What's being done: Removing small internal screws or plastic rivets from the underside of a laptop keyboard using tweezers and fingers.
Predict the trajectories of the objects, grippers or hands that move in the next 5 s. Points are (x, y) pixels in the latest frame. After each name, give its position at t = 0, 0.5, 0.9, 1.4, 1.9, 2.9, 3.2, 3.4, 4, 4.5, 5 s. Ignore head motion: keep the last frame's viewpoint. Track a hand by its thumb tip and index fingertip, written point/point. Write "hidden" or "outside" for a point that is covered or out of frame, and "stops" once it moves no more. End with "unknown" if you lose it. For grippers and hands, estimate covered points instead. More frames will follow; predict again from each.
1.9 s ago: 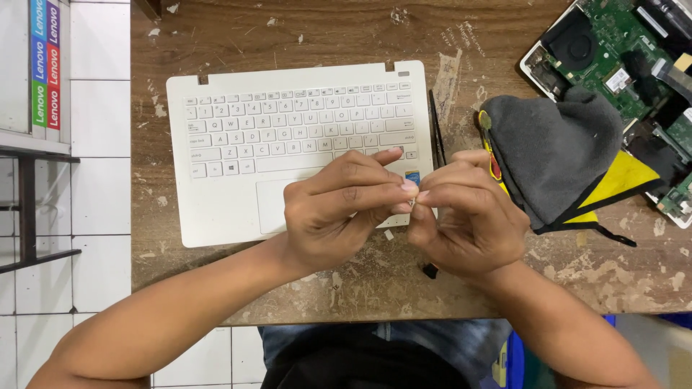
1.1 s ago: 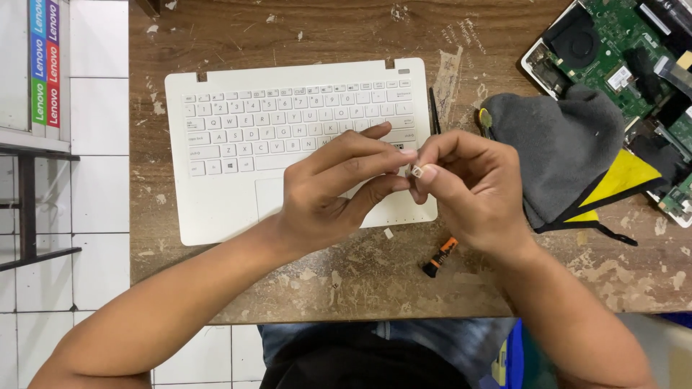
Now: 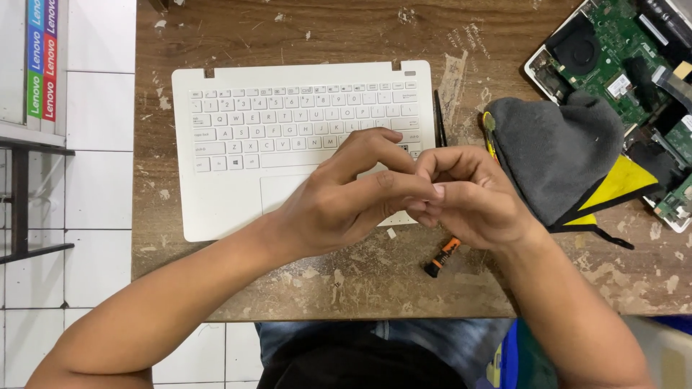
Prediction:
small white plastic key hinge clip: (424, 195) (423, 195) (430, 202) (429, 192) (425, 185) (423, 179) stops
left hand: (417, 194)/(436, 190) (423, 199)/(435, 186) (423, 205)/(425, 186) (426, 201)/(424, 186) (426, 197)/(426, 181) (419, 193)/(425, 172) (419, 188)/(422, 173) (421, 188)/(424, 166) (421, 187)/(424, 167) (419, 190)/(421, 177) (422, 190)/(424, 173)
right hand: (434, 194)/(423, 197) (433, 194)/(425, 198) (429, 201)/(428, 200) (430, 190)/(435, 184) (424, 176)/(435, 181) (427, 169)/(436, 177) stops

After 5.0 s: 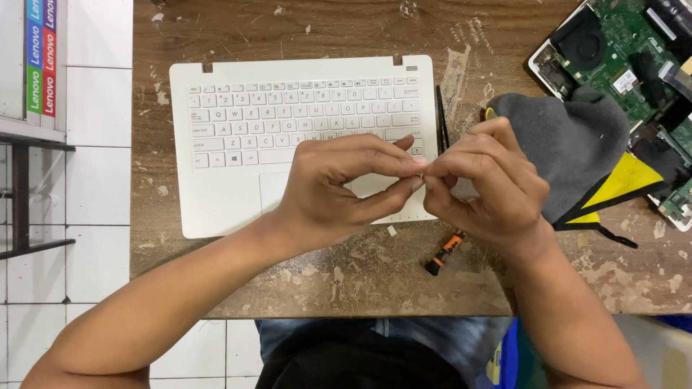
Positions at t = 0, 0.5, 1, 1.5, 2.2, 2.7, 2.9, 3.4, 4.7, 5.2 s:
small white plastic key hinge clip: (423, 176) (420, 179) (421, 176) (417, 166) (415, 156) (416, 155) (418, 158) (421, 169) stops
left hand: (423, 186)/(425, 169) (420, 188)/(424, 173) (418, 186)/(421, 171) (419, 178)/(418, 159) (415, 170)/(411, 154) (416, 170)/(419, 162) (416, 172)/(419, 164) (420, 183)/(423, 174) stops
right hand: (427, 161)/(436, 169) (426, 164)/(433, 174) (427, 165)/(436, 172) (426, 158)/(429, 161) (421, 150)/(428, 153) (418, 155)/(428, 153) (420, 154)/(428, 155) (423, 162)/(430, 164) (417, 173)/(432, 168) (423, 170)/(423, 163)

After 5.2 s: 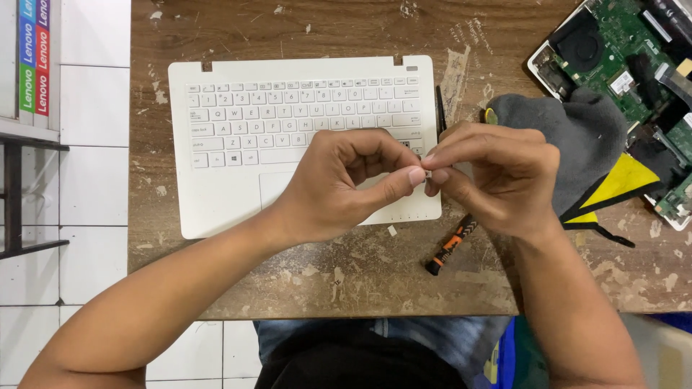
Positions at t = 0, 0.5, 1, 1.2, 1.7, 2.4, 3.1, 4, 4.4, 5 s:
small white plastic key hinge clip: (427, 173) (420, 162) (412, 161) (407, 162) (413, 152) (408, 153) (408, 158) (422, 165) (422, 167) (426, 169)
left hand: (421, 180)/(424, 177) (416, 170)/(418, 167) (405, 164)/(399, 170) (403, 164)/(394, 174) (404, 158)/(408, 155) (399, 159)/(405, 159) (405, 163)/(404, 160) (414, 166)/(426, 162) (414, 163)/(427, 163) (425, 179)/(423, 161)
right hand: (426, 170)/(426, 163) (418, 169)/(426, 152) (416, 167)/(411, 163) (410, 166)/(407, 173) (426, 156)/(416, 157) (412, 156)/(407, 158) (413, 156)/(405, 159) (424, 167)/(420, 172) (424, 172)/(419, 174) (422, 170)/(424, 160)

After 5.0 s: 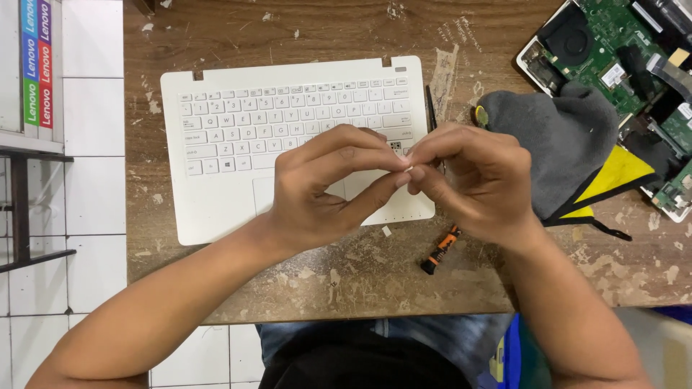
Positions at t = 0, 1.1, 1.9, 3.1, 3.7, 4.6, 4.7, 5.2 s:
left hand: (409, 179)/(404, 161) (393, 174)/(402, 182) (407, 177)/(402, 158) (404, 169)/(401, 167) stops
right hand: (408, 171)/(409, 160) (401, 190)/(404, 173) (406, 168)/(417, 158) (411, 160)/(418, 162) (406, 176)/(411, 167) (403, 172)/(410, 164) stops

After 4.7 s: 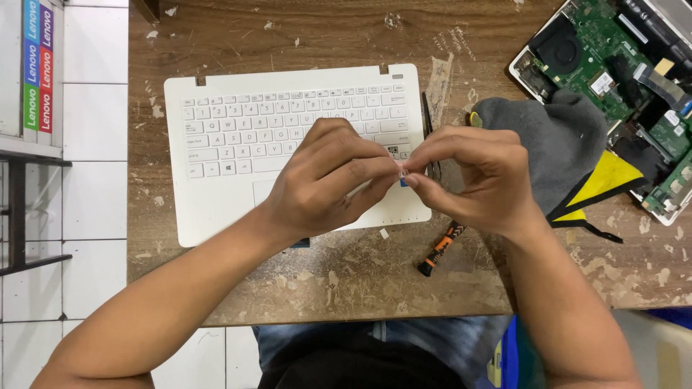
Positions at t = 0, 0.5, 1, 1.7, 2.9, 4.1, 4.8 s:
small white plastic key hinge clip: (402, 172) (404, 171) (395, 157) (389, 148) stops
left hand: (401, 173)/(396, 166) (401, 172)/(393, 168) (398, 167)/(394, 164) (386, 148)/(389, 158) (375, 154)/(376, 145) (362, 152)/(387, 147) (360, 150)/(387, 145)
right hand: (399, 176)/(406, 165) (402, 173)/(403, 167) (398, 160)/(400, 158) (387, 152)/(397, 148) (401, 143)/(396, 141) (411, 133)/(408, 125) (411, 133)/(408, 127)

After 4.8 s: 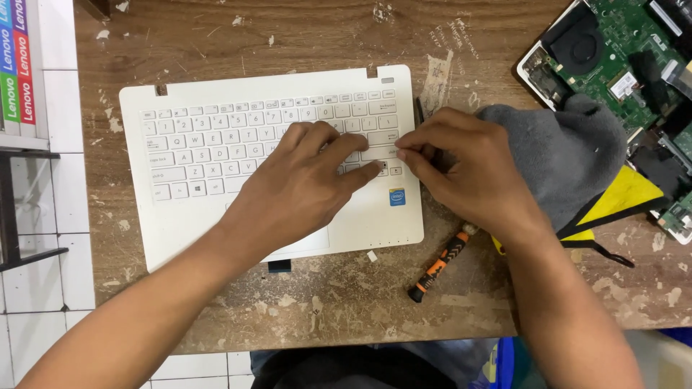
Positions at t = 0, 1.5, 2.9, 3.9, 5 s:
black curved tweezers: (419, 115) (419, 115) (419, 115) (419, 115) (435, 120)
left hand: (346, 169)/(375, 165) (333, 188)/(381, 164) (344, 184)/(371, 167) stops
right hand: (403, 151)/(399, 145) (411, 145)/(413, 142) (385, 173)/(380, 169) (414, 163)/(424, 113) (413, 126)/(429, 123)

